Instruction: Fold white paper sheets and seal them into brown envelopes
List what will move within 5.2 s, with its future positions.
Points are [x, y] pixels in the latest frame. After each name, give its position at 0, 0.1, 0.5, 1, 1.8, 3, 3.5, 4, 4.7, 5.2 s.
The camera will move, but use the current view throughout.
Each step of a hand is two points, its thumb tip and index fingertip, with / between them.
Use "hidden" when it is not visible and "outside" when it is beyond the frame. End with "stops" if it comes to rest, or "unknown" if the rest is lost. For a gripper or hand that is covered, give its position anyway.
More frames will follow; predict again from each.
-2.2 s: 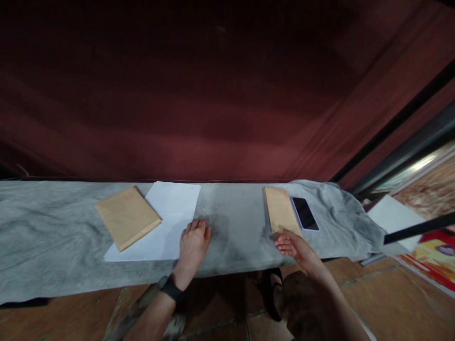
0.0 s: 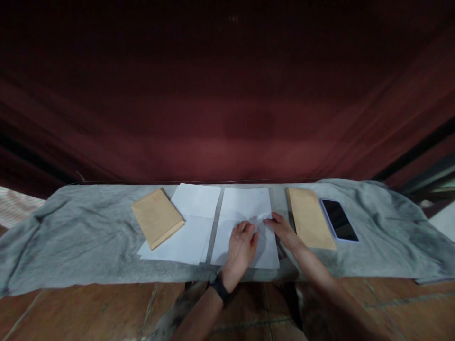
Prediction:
left hand: [254, 235]/[256, 231] [248, 232]/[246, 221] [255, 237]/[253, 220] [241, 230]/[234, 215] [226, 232]/[226, 217] [233, 210]/[227, 201] [268, 278]/[269, 247] [254, 262]/[261, 246] [243, 243]/[245, 224] [237, 236]/[228, 219]
right hand: [265, 221]/[262, 220] [268, 220]/[265, 217] [259, 222]/[259, 209] [251, 235]/[253, 219] [262, 233]/[266, 217] [258, 203]/[265, 194] [259, 223]/[260, 209] [259, 226]/[259, 211] [248, 241]/[247, 223] [262, 238]/[268, 219]

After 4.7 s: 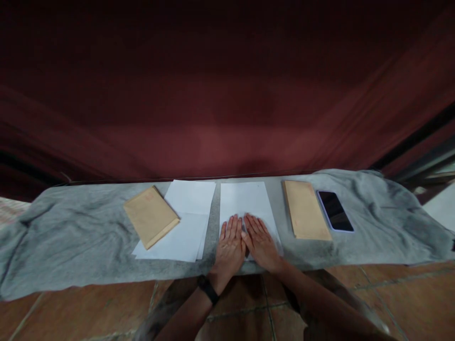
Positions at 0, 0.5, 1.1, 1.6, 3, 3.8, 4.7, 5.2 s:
left hand: [240, 238]/[241, 219] [233, 231]/[224, 215] [249, 218]/[250, 202] [235, 206]/[229, 195] [232, 208]/[227, 197] [243, 198]/[239, 188] [239, 243]/[232, 226] [230, 236]/[224, 221]
right hand: [244, 236]/[243, 218] [259, 232]/[264, 213] [252, 211]/[249, 199] [250, 200]/[254, 190] [260, 211]/[265, 198] [250, 222]/[252, 206] [259, 245]/[262, 225] [267, 235]/[269, 218]

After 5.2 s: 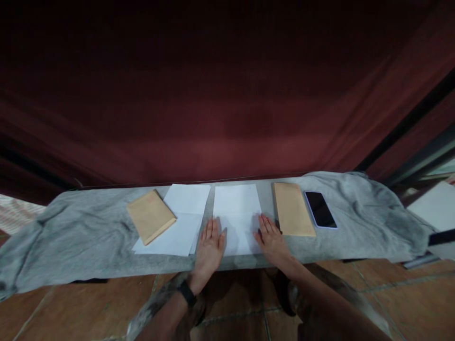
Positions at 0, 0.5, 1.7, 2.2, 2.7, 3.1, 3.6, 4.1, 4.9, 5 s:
white paper sheet: [237, 218] [238, 221] [231, 210] [234, 192] [238, 219] [239, 223] stops
left hand: [221, 233]/[216, 220] [216, 215]/[216, 213] [212, 199]/[202, 189] [208, 206]/[209, 206] [214, 237]/[223, 235] [214, 243]/[224, 240] [222, 242]/[225, 242] [238, 228]/[241, 211] [229, 237]/[222, 223] [229, 238]/[220, 224]
right hand: [256, 232]/[258, 216] [261, 211]/[262, 205] [257, 201]/[255, 197] [259, 201]/[257, 202] [262, 229]/[259, 230] [269, 237]/[263, 239] [269, 236]/[260, 238] [236, 225]/[234, 213] [248, 229]/[256, 215] [250, 231]/[258, 217]

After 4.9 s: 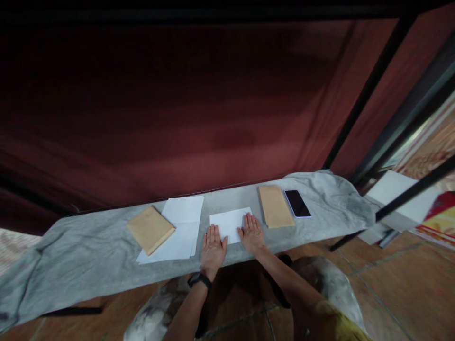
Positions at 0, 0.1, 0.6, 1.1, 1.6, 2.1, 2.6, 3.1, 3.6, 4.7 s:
left hand: [225, 239]/[217, 227] [224, 239]/[215, 229] [221, 246]/[213, 235] [222, 249]/[212, 238] [222, 250]/[213, 240] [232, 228]/[229, 216] [224, 228]/[214, 220] [222, 231]/[213, 223] [244, 226]/[238, 217] [227, 229]/[220, 220]
right hand: [240, 229]/[246, 217] [242, 231]/[248, 218] [247, 236]/[251, 223] [248, 236]/[252, 223] [248, 237]/[252, 225] [235, 221]/[233, 215] [241, 221]/[244, 210] [237, 235]/[238, 222] [247, 237]/[245, 225] [241, 223]/[246, 211]

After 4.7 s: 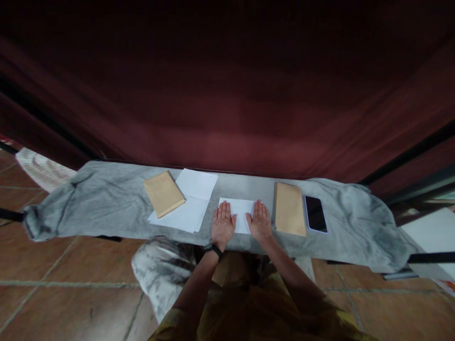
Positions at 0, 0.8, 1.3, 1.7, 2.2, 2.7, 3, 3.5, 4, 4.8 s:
white paper sheet: [238, 216] [238, 216] [238, 216] [241, 215] [248, 193] [243, 214] stops
left hand: [233, 216]/[228, 205] [226, 223]/[218, 211] [226, 224]/[221, 213] [223, 218]/[222, 215] [221, 209]/[225, 207] [224, 220]/[220, 206] [223, 227]/[221, 215] [224, 225]/[224, 215] [246, 220]/[244, 208] [237, 220]/[239, 207]
right hand: [249, 215]/[257, 204] [249, 242]/[254, 224] [251, 242]/[255, 225] [251, 240]/[253, 223] [250, 207]/[245, 199] [251, 224]/[242, 231] [252, 236]/[244, 237] [248, 231]/[248, 219] [248, 232]/[248, 219] [238, 213]/[238, 204]

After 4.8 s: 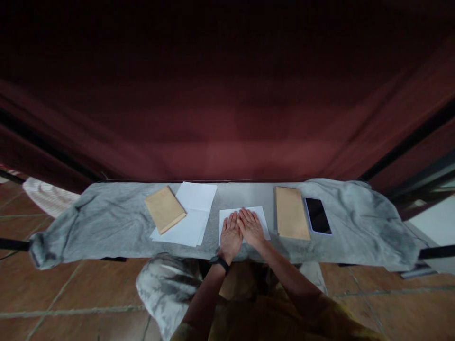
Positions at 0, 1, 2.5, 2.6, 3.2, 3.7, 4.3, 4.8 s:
left hand: [239, 230]/[240, 216] [233, 231]/[227, 217] [256, 262]/[254, 240] [254, 258]/[249, 236] [252, 229]/[247, 216] [239, 226]/[230, 214] stops
right hand: [240, 222]/[239, 213] [256, 237]/[261, 221] [254, 235]/[253, 221] [254, 235]/[255, 221] [257, 237]/[258, 223] [257, 236]/[259, 222] [246, 220]/[251, 209] [254, 229]/[260, 215]

